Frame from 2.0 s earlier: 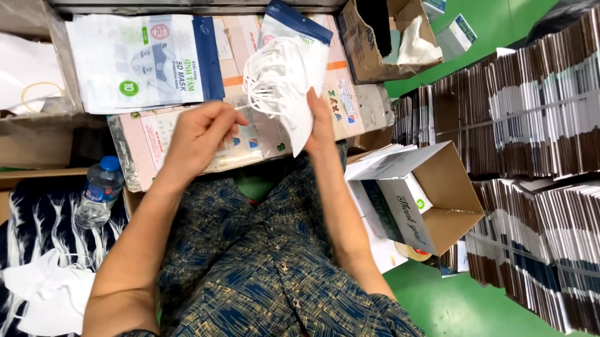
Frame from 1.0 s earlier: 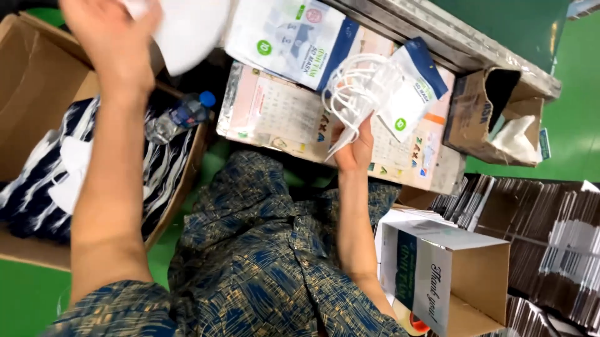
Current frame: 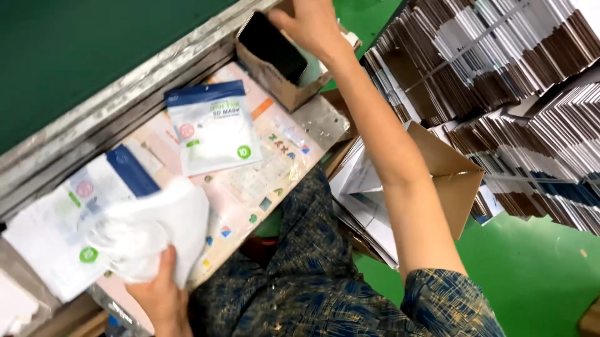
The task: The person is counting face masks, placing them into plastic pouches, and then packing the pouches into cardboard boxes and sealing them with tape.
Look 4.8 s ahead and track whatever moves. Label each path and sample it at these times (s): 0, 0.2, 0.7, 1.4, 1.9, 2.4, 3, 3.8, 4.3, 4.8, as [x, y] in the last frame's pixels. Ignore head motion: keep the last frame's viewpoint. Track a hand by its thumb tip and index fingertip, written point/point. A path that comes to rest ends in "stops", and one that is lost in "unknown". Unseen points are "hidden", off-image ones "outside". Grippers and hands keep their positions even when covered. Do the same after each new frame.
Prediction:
stack of white face masks: [157, 232] [181, 233] [134, 187] [234, 0] [256, 10] [302, 57] [288, 86] stops
black smartphone: [273, 49] [257, 53] [284, 31] outside [279, 28] [253, 63] stops
stack of white face masks: hidden hidden hidden hidden hidden outside outside [233, 225] [212, 255] [231, 260]
left hand: [172, 248]/[138, 234] [190, 250]/[164, 232] [159, 198]/[128, 178] [235, 22]/outside [250, 31]/outside [222, 61]/[179, 25] outside [244, 260]/[223, 216] [220, 256]/[196, 239] [226, 254]/[228, 238]
right hand: [268, 19]/outside [255, 45]/[261, 26] [289, 9]/[284, 4] outside [272, 8]/outside [316, 63]/[311, 49] [188, 86]/[178, 62] [259, 197]/[262, 174] [234, 235]/[223, 203] [227, 244]/[209, 203]

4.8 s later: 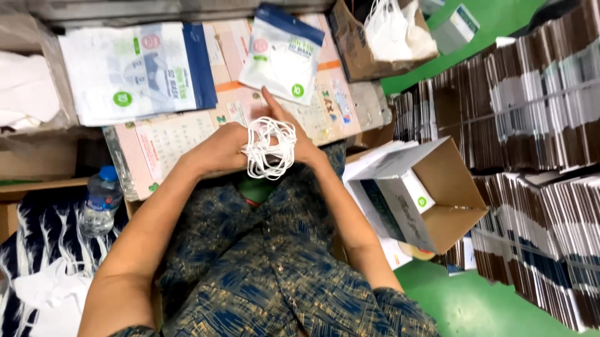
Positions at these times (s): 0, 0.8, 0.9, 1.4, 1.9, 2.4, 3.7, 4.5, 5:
stack of white face masks: [270, 147] [276, 74] [247, 80] [262, 103] hidden hidden hidden hidden hidden
stack of white face masks: hidden hidden hidden outside hidden hidden [237, 42] [233, 155] [244, 160]
white and blue mask pouch: [141, 73] [137, 72] [166, 74] [225, 92] [272, 125] [280, 116] [297, 73] stops
left hand: [254, 151]/[262, 139] [202, 68]/[196, 68] [220, 77]/[211, 74] [256, 103]/[251, 68] [290, 117]/[287, 99] [292, 99]/[285, 94] [207, 55]/[211, 33] [245, 165]/[235, 139] [268, 169]/[251, 115]
right hand: [257, 145]/[261, 97] [265, 93]/[277, 78] [246, 92]/[253, 78] [276, 115]/[266, 93] [298, 126]/[293, 113] [301, 103]/[306, 103] [260, 61]/[262, 29] [263, 153]/[279, 110] [271, 158]/[274, 128]

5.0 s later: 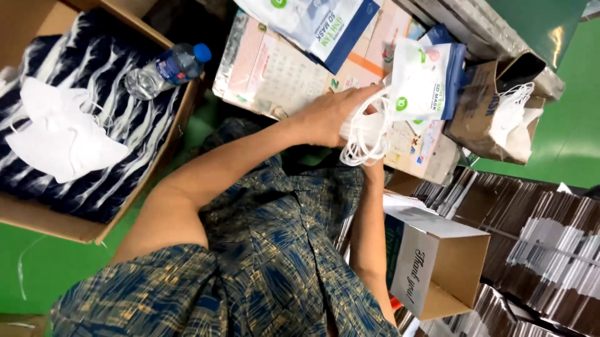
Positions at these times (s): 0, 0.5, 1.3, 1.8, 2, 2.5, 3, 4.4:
stack of white face masks: [368, 129] [382, 106] [400, 96] [390, 119] hidden hidden hidden hidden
stack of white face masks: hidden hidden hidden hidden hidden hidden outside [403, 74]
white and blue mask pouch: [314, 23] [314, 23] [322, 64] [361, 130] [372, 122] [413, 126] [434, 55] [461, 58]
left hand: [353, 144]/[377, 87] [368, 93]/[383, 67] [336, 65]/[344, 53] [366, 119]/[375, 70] [381, 127]/[394, 98] [408, 114]/[402, 105] outside [348, 104]/[348, 81]
right hand: [348, 134]/[366, 106] [346, 118]/[351, 111] [351, 103]/[361, 92] [370, 128]/[369, 119] [380, 128]/[381, 116] [409, 119]/[417, 118] [438, 60]/[466, 44] [387, 105]/[425, 93]

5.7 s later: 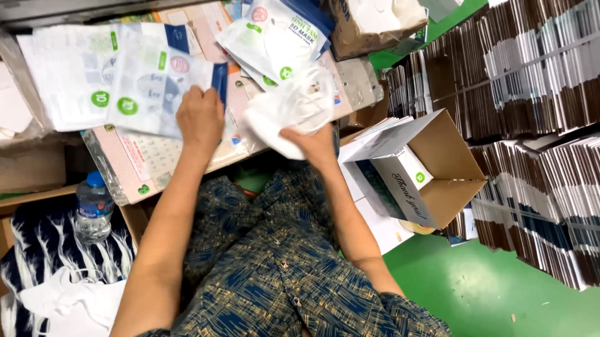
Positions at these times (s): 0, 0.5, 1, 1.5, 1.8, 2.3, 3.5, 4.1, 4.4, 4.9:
stack of white face masks: [291, 110] [202, 131] hidden hidden hidden hidden hidden hidden hidden hidden
stack of white face masks: hidden hidden hidden hidden hidden outside [307, 123] [218, 145] [218, 148] [254, 113]
white and blue mask pouch: [164, 92] [208, 145] [234, 136] [247, 134] [256, 127] [233, 47] [253, 50] stops
white and blue mask pouch: [80, 75] [80, 75] [80, 75] [80, 75] [80, 75] [80, 75] [80, 75] [80, 75] [80, 75] [101, 105]
left hand: [222, 100]/[216, 100] [207, 128]/[178, 90] [252, 136]/[244, 90] [260, 113]/[258, 102] [270, 106]/[268, 95] [254, 13]/[245, 7] [163, 126]/[168, 97] [217, 159]/[188, 129] [218, 165]/[202, 130] [188, 85]/[169, 75]
right hand: [281, 133]/[290, 112] [221, 141]/[212, 119] [261, 134]/[257, 123] [272, 119]/[279, 102] [280, 108]/[286, 103] [266, 19]/[275, 18] [256, 93]/[257, 55] [223, 146]/[217, 110] [220, 152]/[215, 108] [236, 131]/[245, 110]

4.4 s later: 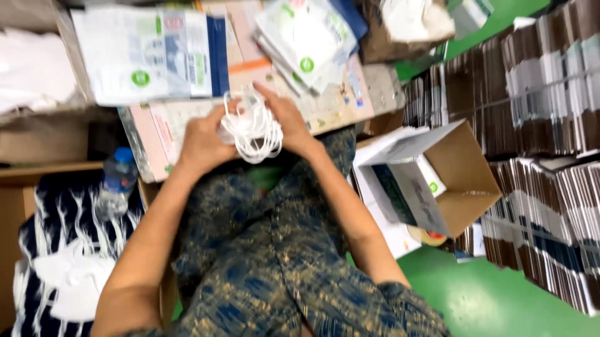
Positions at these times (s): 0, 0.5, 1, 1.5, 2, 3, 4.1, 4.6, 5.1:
stack of white face masks: [251, 128] [289, 100] [273, 104] [243, 111] hidden hidden hidden hidden hidden
white and blue mask pouch: hidden hidden hidden hidden hidden hidden [297, 50] [325, 69] hidden
white and blue mask pouch: hidden hidden hidden hidden hidden hidden [310, 73] [325, 84] hidden
white and blue mask pouch: hidden hidden hidden hidden hidden hidden [318, 85] [334, 95] hidden
white and blue mask pouch: [311, 36] [311, 36] [311, 36] [311, 36] [311, 36] [311, 36] [316, 96] [335, 104] hidden
white and blue mask pouch: [155, 54] [159, 67] [207, 85] [216, 99] [258, 122] [266, 93] [303, 115] [327, 114] [476, 198]
left hand: [255, 140]/[246, 105] [235, 64]/[220, 51] [242, 106]/[243, 103] [250, 118]/[245, 90] [273, 116]/[271, 97] [268, 52]/[261, 35] [288, 122]/[250, 40] [323, 131]/[286, 53] [412, 223]/[424, 167]
right hand: [254, 131]/[256, 89] [272, 113]/[282, 95] [265, 116]/[270, 99] [263, 127]/[255, 118] [281, 126]/[276, 113] [291, 70]/[296, 66] [310, 125]/[337, 81] [316, 125]/[335, 99] [464, 225]/[507, 207]

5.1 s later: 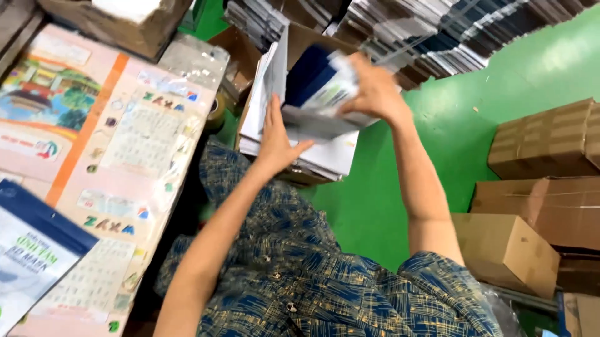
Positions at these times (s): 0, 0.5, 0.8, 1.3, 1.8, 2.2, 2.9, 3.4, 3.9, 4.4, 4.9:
white and blue mask pouch: [323, 82] [350, 79] [350, 79] hidden hidden hidden hidden hidden hidden hidden hidden
printed "Thank you" cardboard box: [323, 89] [323, 89] [328, 98] [315, 101] [308, 105] [314, 120] [317, 129] [308, 133] [309, 137] [316, 134] [317, 116]
orange tape dispenser: [356, 122] [356, 122] [356, 122] [356, 122] [360, 109] [403, 103] [345, 116] [351, 125] [346, 120] [349, 113] [383, 203]
left hand: [312, 144]/[272, 96] [279, 109]/[276, 85] [330, 84]/[322, 72] [325, 104]/[281, 53] [306, 80]/[287, 54] [317, 88]/[307, 65] [314, 59]/[313, 73] [301, 63]/[295, 61] [292, 87]/[268, 77] [304, 103]/[301, 90] [319, 104]/[309, 82]
right hand: [342, 108]/[354, 61] [353, 71]/[353, 54] [371, 84]/[369, 96] [365, 56]/[376, 32] [352, 120]/[360, 104] [429, 111]/[425, 99] [381, 119]/[370, 109] [376, 121]/[368, 114] [369, 111]/[362, 108] [365, 109]/[360, 103] [404, 204]/[399, 197]

